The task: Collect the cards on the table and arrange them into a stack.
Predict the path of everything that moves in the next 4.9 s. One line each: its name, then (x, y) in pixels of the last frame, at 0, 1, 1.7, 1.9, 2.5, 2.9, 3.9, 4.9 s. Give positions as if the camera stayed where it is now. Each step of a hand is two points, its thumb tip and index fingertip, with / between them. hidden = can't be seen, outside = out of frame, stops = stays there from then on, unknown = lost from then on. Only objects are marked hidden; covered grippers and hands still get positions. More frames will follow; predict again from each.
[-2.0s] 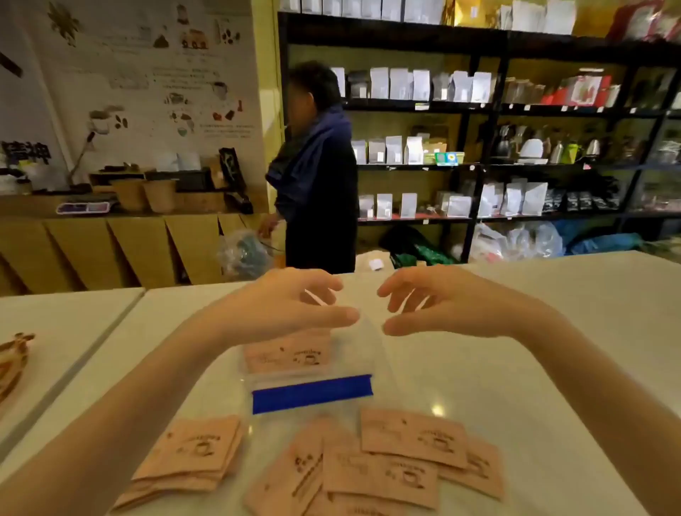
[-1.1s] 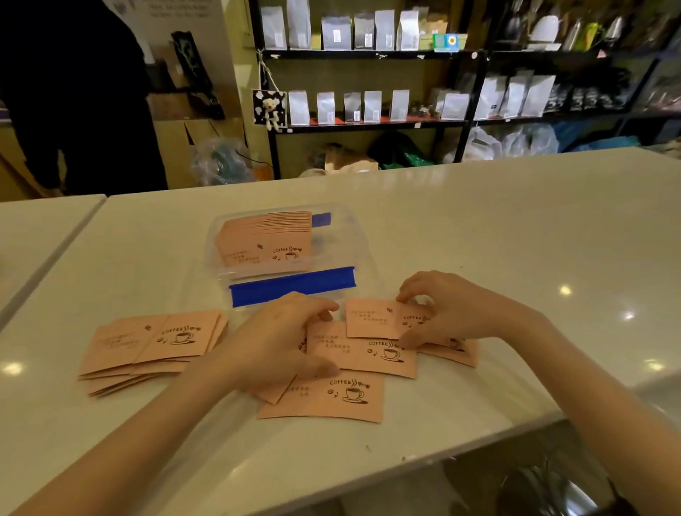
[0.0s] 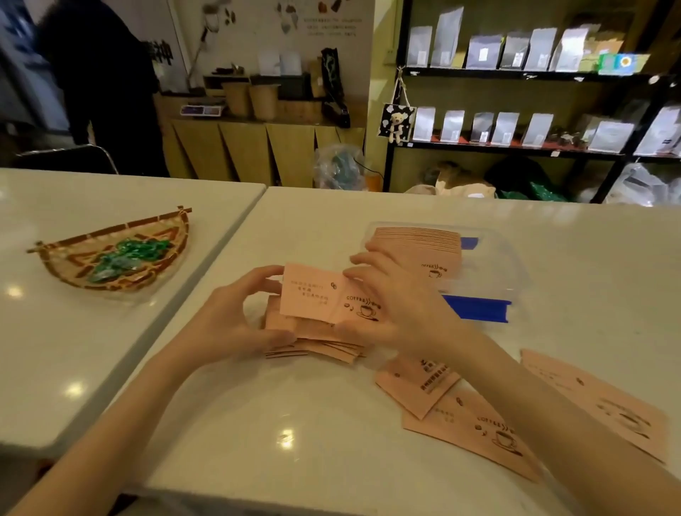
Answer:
pink coffee-print card: (332, 298) (334, 329) (334, 329) hidden hidden hidden hidden hidden
pink card with bold text: (420, 382) (420, 382) (443, 361) (417, 331) (327, 328) hidden hidden hidden
pink coffee-print card: (473, 428) (473, 428) (487, 422) (500, 410) (354, 298) (326, 316) (357, 322) (357, 322)
pink coffee-print card: (596, 402) (596, 402) (596, 402) (596, 402) (596, 402) (596, 402) (597, 400) (549, 303)
left hand: (300, 338)/(293, 264) (476, 418)/(441, 331) (451, 395)/(418, 341) (418, 367)/(400, 299) (320, 353)/(318, 286) (315, 350)/(301, 282) (604, 417)/(606, 326) (537, 326)/(532, 246)
right hand: (330, 320)/(335, 263) (490, 464)/(467, 366) (520, 458)/(491, 378) (550, 445)/(508, 365) (378, 333)/(376, 271) (346, 339)/(349, 289) (597, 400)/(599, 332) (592, 341)/(583, 274)

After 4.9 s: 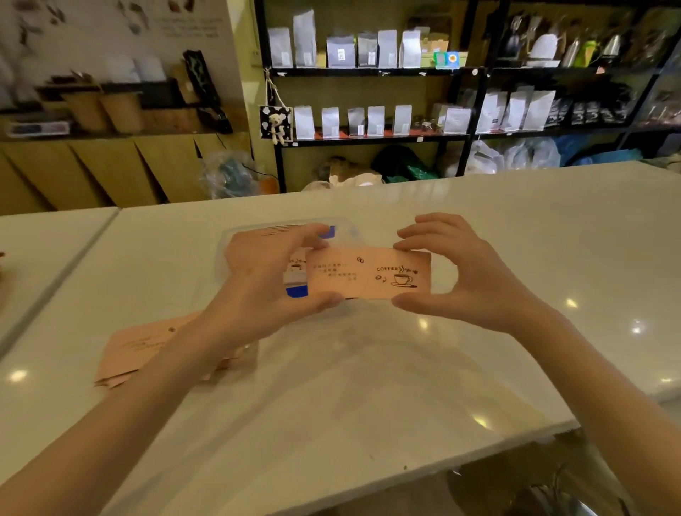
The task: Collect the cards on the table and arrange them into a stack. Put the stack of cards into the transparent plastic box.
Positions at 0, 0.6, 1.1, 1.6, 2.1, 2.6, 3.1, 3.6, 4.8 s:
pink coffee-print card: (368, 273) (169, 314) (152, 341) (168, 342) hidden hidden hidden hidden hidden
stack of pink cards: (165, 352) (165, 352) (165, 352) (171, 351) (170, 353) (174, 371) (254, 350) (261, 347) (251, 352)
left hand: (349, 298)/(338, 228) (157, 347)/(142, 266) (131, 373)/(142, 321) (131, 358)/(153, 322) (129, 376)/(154, 332) (141, 397)/(163, 342) (234, 369)/(244, 319) (235, 385)/(219, 305) (229, 384)/(223, 322)
right hand: (391, 299)/(385, 243) (195, 334)/(200, 277) (179, 346)/(176, 311) (153, 352)/(160, 315) (157, 369)/(174, 343) (185, 391)/(180, 339) (273, 362)/(264, 316) (295, 374)/(291, 297) (277, 366)/(281, 315)

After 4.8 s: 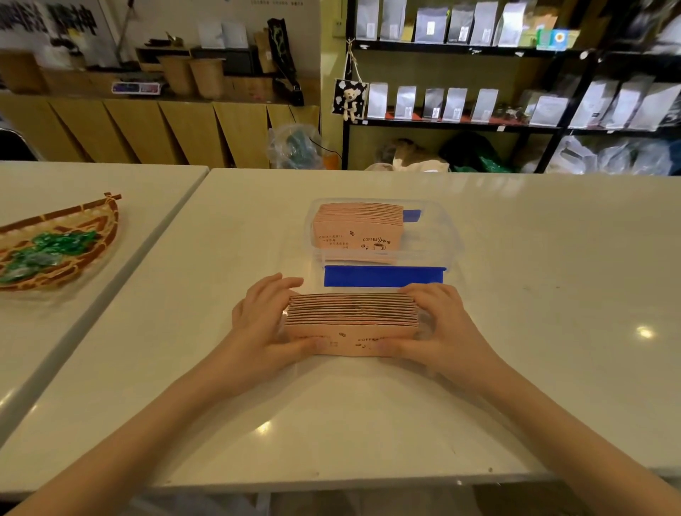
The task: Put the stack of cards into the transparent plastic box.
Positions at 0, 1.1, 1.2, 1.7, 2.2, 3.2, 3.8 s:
stack of pink cards: (352, 323) (354, 321) (354, 321) (362, 313) (366, 213) (362, 239) (362, 238)
left hand: (330, 350)/(319, 289) (325, 352)/(319, 293) (319, 346)/(317, 291) (334, 326)/(338, 292) (334, 219)/(334, 187) (328, 237)/(324, 217) (335, 239)/(329, 213)
right hand: (369, 341)/(376, 292) (385, 340)/(388, 275) (385, 342)/(390, 275) (391, 321)/(381, 279) (392, 221)/(393, 188) (391, 206)/(394, 203) (393, 176)/(397, 195)

